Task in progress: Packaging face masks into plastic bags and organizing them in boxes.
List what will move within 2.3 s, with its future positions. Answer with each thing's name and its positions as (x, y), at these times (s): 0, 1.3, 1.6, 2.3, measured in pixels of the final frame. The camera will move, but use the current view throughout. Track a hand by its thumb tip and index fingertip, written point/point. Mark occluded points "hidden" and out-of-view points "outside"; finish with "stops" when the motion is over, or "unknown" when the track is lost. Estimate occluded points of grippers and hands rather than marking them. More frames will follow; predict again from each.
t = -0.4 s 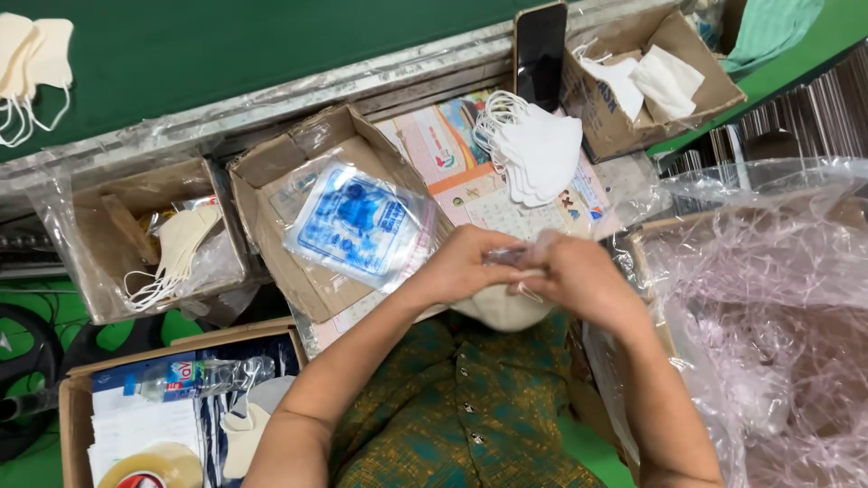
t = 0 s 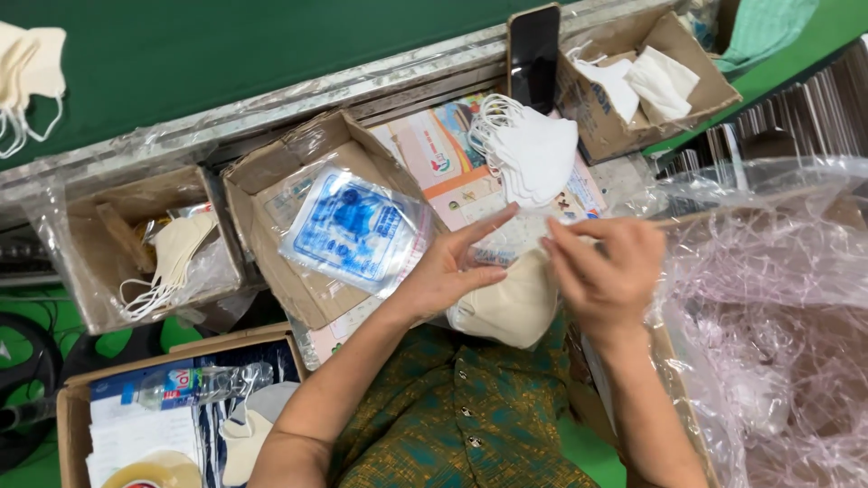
clear plastic bag of cream face masks: (505, 294) (522, 318) (519, 282) (518, 313)
left hand: (504, 277)/(512, 210) (521, 306)/(536, 243) (514, 268)/(505, 197) (484, 273)/(506, 235)
right hand: (551, 235)/(555, 220) (754, 299)/(745, 284) (774, 350)/(778, 345) (581, 288)/(562, 261)

